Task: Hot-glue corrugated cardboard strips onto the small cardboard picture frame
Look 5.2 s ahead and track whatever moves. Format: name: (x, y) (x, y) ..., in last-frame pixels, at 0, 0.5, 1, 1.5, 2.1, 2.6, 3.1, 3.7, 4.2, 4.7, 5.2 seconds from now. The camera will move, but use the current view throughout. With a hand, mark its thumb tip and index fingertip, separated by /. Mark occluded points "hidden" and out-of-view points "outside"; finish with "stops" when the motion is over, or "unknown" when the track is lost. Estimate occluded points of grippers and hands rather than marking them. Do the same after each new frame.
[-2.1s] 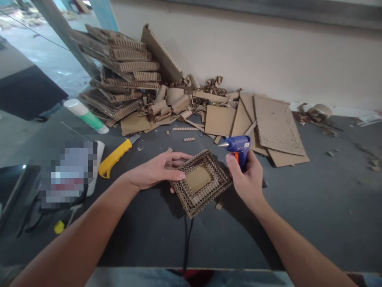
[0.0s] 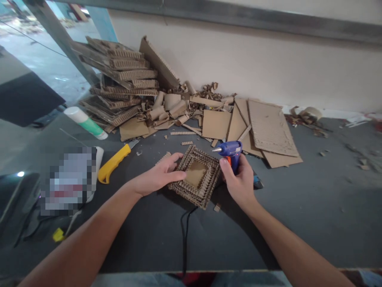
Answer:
small cardboard picture frame: (196, 175) (194, 175) (194, 180) (199, 180) (197, 170) (194, 186) (191, 192) (192, 187) (189, 176) (193, 176) (193, 176)
blue hot glue gun: (230, 151) (224, 154) (224, 154) (218, 156) (227, 152) (216, 157) (212, 160) (218, 157) (222, 157) (221, 157) (218, 158)
left hand: (189, 173)/(193, 160) (192, 173)/(196, 163) (190, 169)/(190, 152) (185, 163)/(191, 154) (187, 157)/(185, 148) (192, 164)/(194, 169) (194, 172)/(198, 176) (192, 168)/(196, 173) (183, 162)/(186, 163) (181, 164)/(189, 159) (181, 164)/(189, 158)
right hand: (221, 160)/(225, 163) (216, 163)/(221, 164) (216, 161)/(219, 164) (212, 166)/(214, 164) (219, 160)/(219, 161) (209, 168)/(212, 169) (204, 172)/(208, 174) (210, 167)/(216, 168) (220, 165)/(227, 161) (225, 165)/(227, 159) (223, 165)/(222, 159)

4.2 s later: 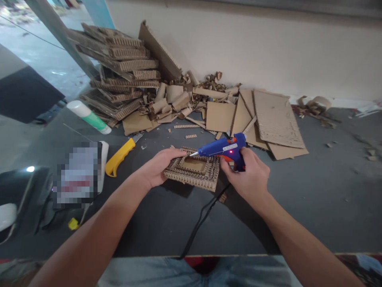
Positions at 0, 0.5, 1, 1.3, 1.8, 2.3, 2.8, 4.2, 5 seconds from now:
blue hot glue gun: (227, 149) (226, 149) (223, 150) (222, 150) (220, 150) (220, 153) (218, 155) (230, 139) (250, 179)
left hand: (187, 155)/(191, 155) (186, 157)/(193, 151) (186, 157)/(193, 151) (185, 157)/(193, 151) (185, 157)/(193, 152) (185, 158)/(193, 151) (187, 159)/(194, 151) (189, 149)/(192, 143) (192, 147)/(192, 142)
right hand: (225, 157)/(232, 153) (230, 157)/(232, 151) (228, 157)/(227, 151) (227, 158)/(227, 152) (226, 158)/(226, 152) (228, 158)/(227, 150) (226, 159)/(226, 151) (218, 152)/(226, 155) (237, 192)/(248, 193)

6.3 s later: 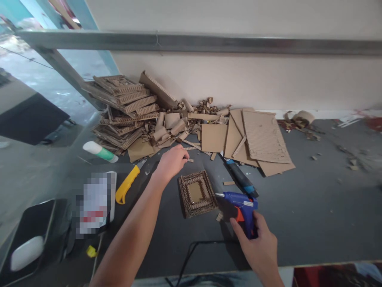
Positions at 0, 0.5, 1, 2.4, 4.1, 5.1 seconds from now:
blue hot glue gun: (242, 205) (245, 202) (244, 209) (257, 220) (243, 206) (161, 177)
short corrugated cardboard strip: (190, 160) (186, 151) (186, 170) (191, 155) (173, 154) (140, 207)
left hand: (186, 159)/(188, 161) (183, 155)/(185, 153) (184, 174)/(184, 174) (187, 159)/(187, 156) (170, 160)/(169, 156) (133, 219)/(137, 215)
right hand: (234, 217)/(245, 215) (235, 214)/(247, 211) (242, 224)/(249, 216) (211, 186)/(200, 175) (246, 230)/(253, 237) (145, 188)/(154, 191)

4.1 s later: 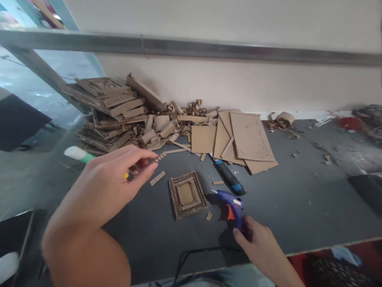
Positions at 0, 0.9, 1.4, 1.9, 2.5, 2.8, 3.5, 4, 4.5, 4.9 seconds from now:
blue hot glue gun: (232, 205) (149, 181) (148, 165) stops
short corrugated cardboard strip: (159, 158) (125, 213) (147, 201) (164, 178) (183, 162) (188, 161) (206, 160) (201, 162) (204, 160) (204, 163)
short flat cardboard strip: (218, 183) (218, 183) (218, 183) (218, 183) (218, 183) (218, 183) (210, 164) (205, 162) (208, 159) (209, 156)
left hand: (154, 163)/(154, 160) (117, 225)/(121, 220) (150, 203)/(151, 201) (160, 186)/(159, 183) (183, 166)/(182, 165) (189, 165)/(187, 165) (206, 166)/(208, 167) (201, 163)/(198, 164) (203, 162)/(202, 162) (205, 159)/(204, 162)
right hand: (234, 227)/(241, 234) (133, 193)/(142, 196) unknown

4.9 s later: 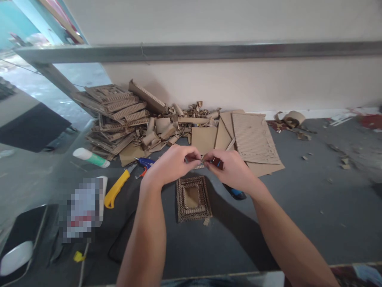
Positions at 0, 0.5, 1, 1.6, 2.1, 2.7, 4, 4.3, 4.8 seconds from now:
short flat cardboard strip: (204, 158) (201, 165) (200, 163) (199, 162) (199, 163) (199, 162) (201, 162) (203, 159) (202, 158)
left hand: (200, 162)/(199, 164) (193, 167)/(195, 168) (194, 167)/(196, 167) (192, 166)/(194, 167) (192, 166)/(193, 167) (191, 165)/(193, 166) (195, 165)/(197, 166) stops
right hand: (207, 163)/(204, 166) (204, 169)/(203, 172) (204, 166)/(202, 169) (202, 166)/(198, 167) (202, 166)/(199, 167) (202, 166)/(201, 168) (204, 166)/(204, 171) (201, 161)/(205, 166) (199, 159)/(203, 163)

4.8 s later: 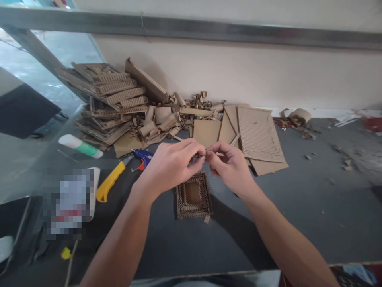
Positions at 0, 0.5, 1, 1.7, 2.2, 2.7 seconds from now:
short corrugated cardboard strip: (205, 154) (202, 156) (201, 156) (200, 160) stops
left hand: (200, 157)/(201, 158) (196, 158)/(198, 160) (196, 158)/(198, 161) (194, 161)/(195, 164) (194, 160)/(195, 156) (197, 160)/(199, 161)
right hand: (204, 153)/(208, 158) (203, 155)/(204, 160) (203, 156)/(203, 161) (204, 156)/(204, 161) (207, 156)/(205, 160) (201, 162)/(201, 160)

